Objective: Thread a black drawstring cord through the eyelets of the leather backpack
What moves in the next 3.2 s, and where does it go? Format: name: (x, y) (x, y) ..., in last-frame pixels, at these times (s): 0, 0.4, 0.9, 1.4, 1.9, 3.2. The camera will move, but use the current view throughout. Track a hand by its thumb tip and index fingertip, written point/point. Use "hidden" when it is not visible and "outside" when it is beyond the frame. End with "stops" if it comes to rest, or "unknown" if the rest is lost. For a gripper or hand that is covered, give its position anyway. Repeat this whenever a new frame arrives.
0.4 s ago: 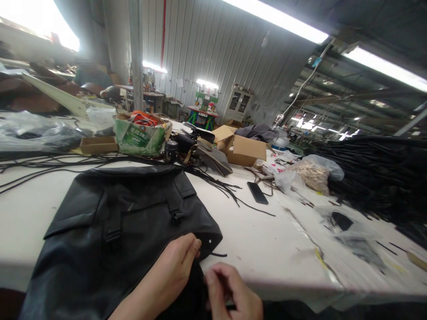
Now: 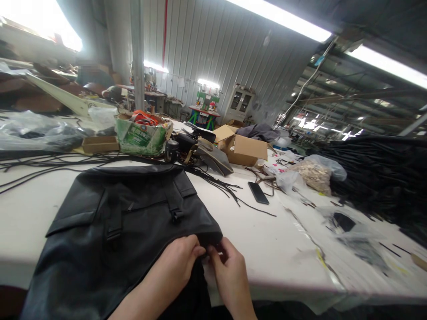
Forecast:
black drawstring cord: (206, 256) (206, 258) (206, 257) (209, 252) (211, 249) (260, 237)
left hand: (199, 245)/(196, 260) (197, 238)/(203, 248) (196, 241)/(201, 254) (197, 245)/(202, 255) (198, 244)/(203, 251) (191, 270)/(204, 245)
right hand: (210, 243)/(208, 248) (209, 244)/(205, 242) (209, 246)/(206, 240) (208, 247)/(205, 246) (209, 248)/(206, 249) (309, 228)/(314, 231)

